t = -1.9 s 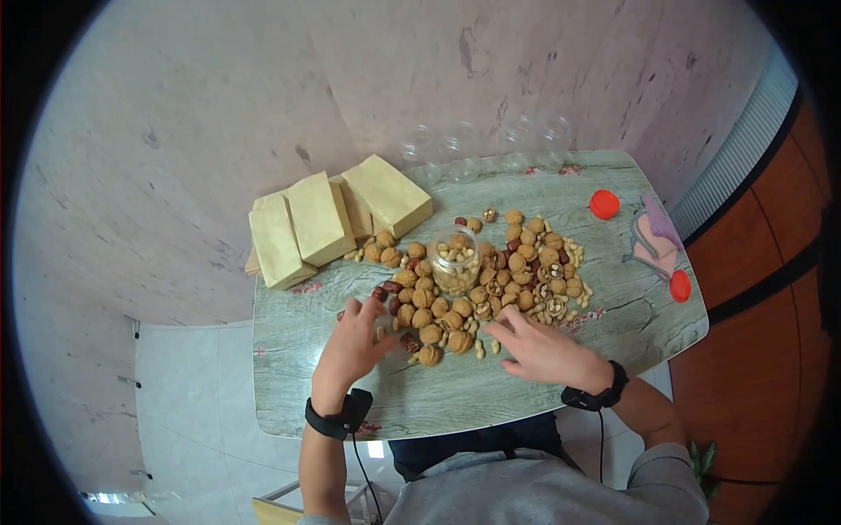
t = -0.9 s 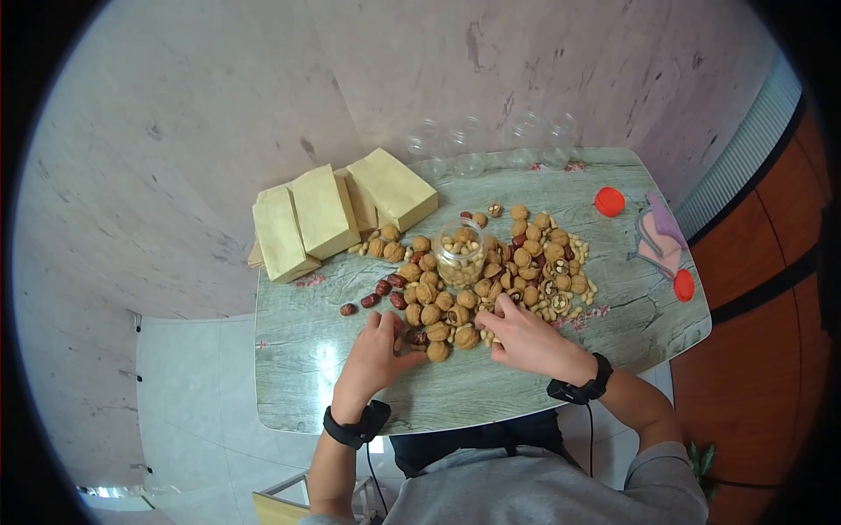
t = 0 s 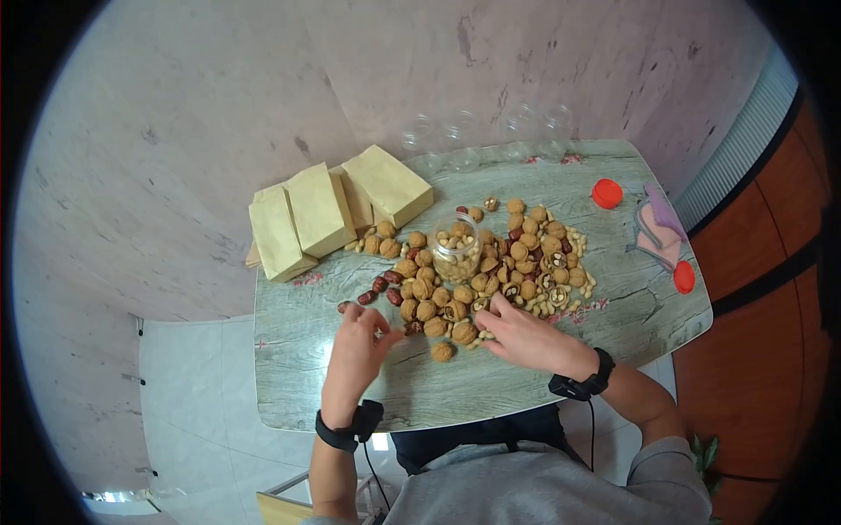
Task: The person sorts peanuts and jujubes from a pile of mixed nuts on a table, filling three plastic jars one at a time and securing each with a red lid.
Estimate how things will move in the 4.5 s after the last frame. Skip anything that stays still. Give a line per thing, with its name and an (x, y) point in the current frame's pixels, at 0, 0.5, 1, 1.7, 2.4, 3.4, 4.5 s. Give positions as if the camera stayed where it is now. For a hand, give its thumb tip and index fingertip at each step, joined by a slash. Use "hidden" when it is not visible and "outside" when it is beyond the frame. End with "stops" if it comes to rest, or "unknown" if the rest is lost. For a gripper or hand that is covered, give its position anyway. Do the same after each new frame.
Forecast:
left hand: (399, 336)/(383, 332) (469, 233)/(450, 223) (451, 229)/(442, 216) (424, 232)/(420, 218) (411, 241)/(402, 229) (506, 349)/(501, 333) (476, 296)/(487, 276)
right hand: (486, 348)/(485, 324) (485, 344)/(486, 328) (484, 344)/(483, 324) (488, 345)/(490, 331) (447, 226)/(444, 210) (541, 327)/(531, 306) (535, 325)/(533, 312)

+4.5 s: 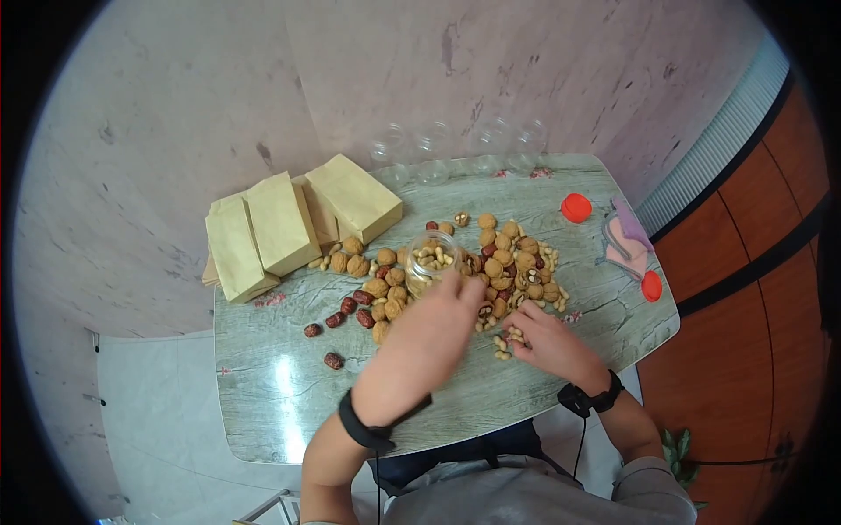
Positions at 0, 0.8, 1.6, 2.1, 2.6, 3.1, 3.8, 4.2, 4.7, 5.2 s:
left hand: (460, 319)/(471, 298) (480, 352)/(478, 327) (488, 343)/(494, 329) (448, 273)/(446, 256) (425, 287)/(400, 246) (449, 279)/(416, 224) (443, 298)/(418, 235) stops
right hand: (514, 343)/(511, 330) (517, 297)/(515, 285) (455, 247)/(453, 236) (523, 296)/(519, 287) (526, 331)/(524, 312) (524, 330)/(528, 315) (507, 333)/(514, 319) (517, 333)/(519, 321) (439, 255)/(445, 240) (502, 340)/(501, 327)

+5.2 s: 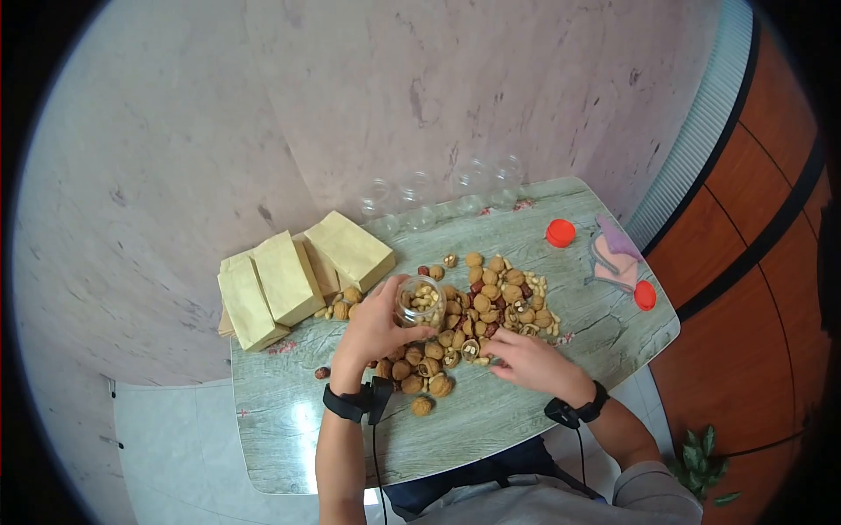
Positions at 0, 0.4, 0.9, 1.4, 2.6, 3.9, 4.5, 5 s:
clear plastic jar: (420, 304) (450, 286) (540, 210) (533, 221) (530, 229) (541, 203) (529, 182) (526, 179)
red jar lid: (561, 231) (561, 231) (561, 231) (555, 226) (534, 203) (544, 181) (534, 158) (531, 156)
left hand: (434, 332)/(410, 278) (456, 308)/(433, 255) (549, 224)/(523, 185) (541, 233)/(517, 196) (539, 234)/(520, 202) (529, 222)/(510, 189) (387, 271)/(380, 246) (349, 296)/(342, 278)
right hand: (494, 367)/(491, 356) (497, 373)/(497, 363) (532, 353)/(530, 342) (556, 235)/(564, 228) (531, 216)/(523, 185) (537, 191)/(553, 175) (525, 166)/(539, 157) (506, 178)/(517, 173)

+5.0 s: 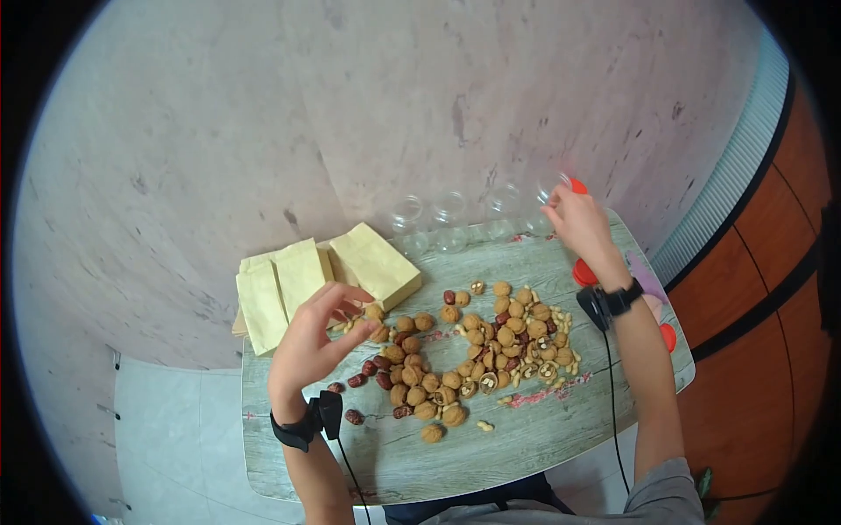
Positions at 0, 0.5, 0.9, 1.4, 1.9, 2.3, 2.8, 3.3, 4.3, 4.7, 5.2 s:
clear plastic jar: (547, 206) (436, 334) (441, 343) stops
left hand: (374, 324)/(368, 303) (341, 317)/(350, 308) (350, 332)/(360, 309) (354, 331)/(358, 323) (356, 361)/(358, 349) (347, 350)/(353, 333) (421, 328)/(426, 306) (393, 332)/(396, 315) (386, 342)/(388, 333) (375, 340)/(379, 332) (295, 337)/(293, 319)
right hand: (544, 210)/(555, 206) (446, 349)/(455, 335) (451, 331)/(464, 318) (458, 323)/(453, 317) (474, 323)/(463, 311) (453, 337)/(441, 319) (461, 327)/(458, 309) (464, 320)/(463, 305) (469, 316)/(471, 302) (424, 365)/(418, 343) (344, 318)/(344, 318)

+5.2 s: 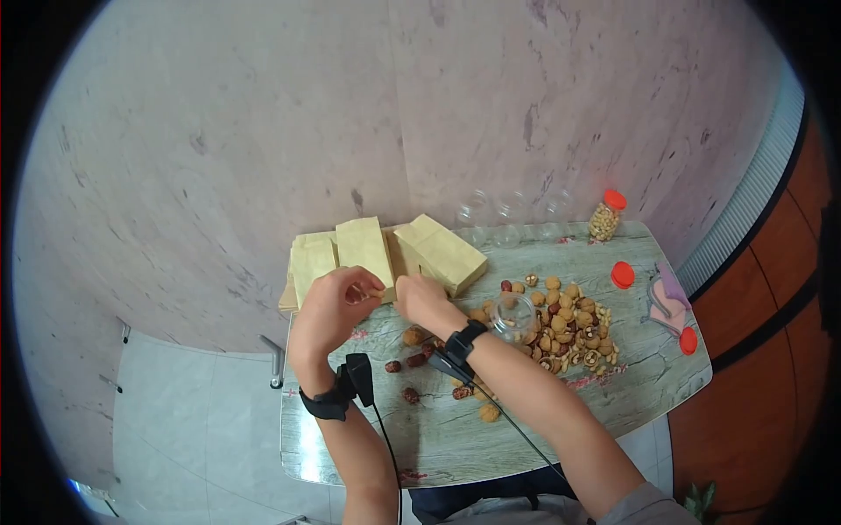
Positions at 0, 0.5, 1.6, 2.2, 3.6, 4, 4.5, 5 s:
peanut in shell: (539, 405) (539, 405) (539, 405) (552, 393) hidden hidden hidden hidden
left hand: (376, 305)/(376, 287) (384, 304)/(384, 287) (514, 320)/(525, 307) (465, 300)/(464, 291) (438, 331)/(443, 323) (444, 336)/(450, 327) (447, 337)/(447, 327) (440, 353)/(435, 332)
right hand: (407, 299)/(405, 299) (442, 309)/(450, 309) (541, 407)/(549, 380) (552, 398)/(555, 389) (495, 377)/(487, 370) (501, 376)/(492, 370) (511, 381)/(505, 374) (518, 378)/(512, 374)

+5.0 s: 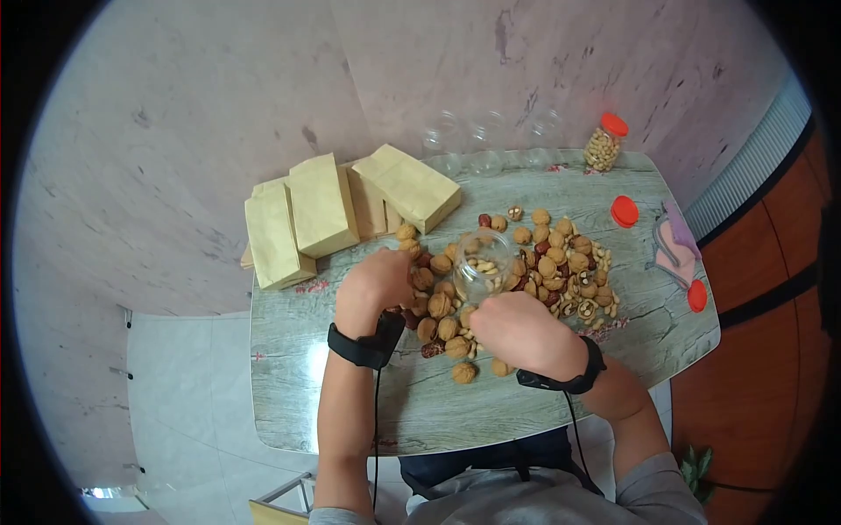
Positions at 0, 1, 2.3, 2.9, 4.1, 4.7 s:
left hand: (406, 303)/(399, 278) (406, 290)/(404, 278) (406, 278)/(399, 264) (486, 246)/(484, 226) (434, 288)/(430, 275) (445, 293)/(449, 284)
right hand: (495, 335)/(489, 329) (468, 347)/(463, 334) (506, 252)/(500, 238) (503, 334)/(504, 322) (484, 329)/(485, 332) (480, 335)/(476, 329)

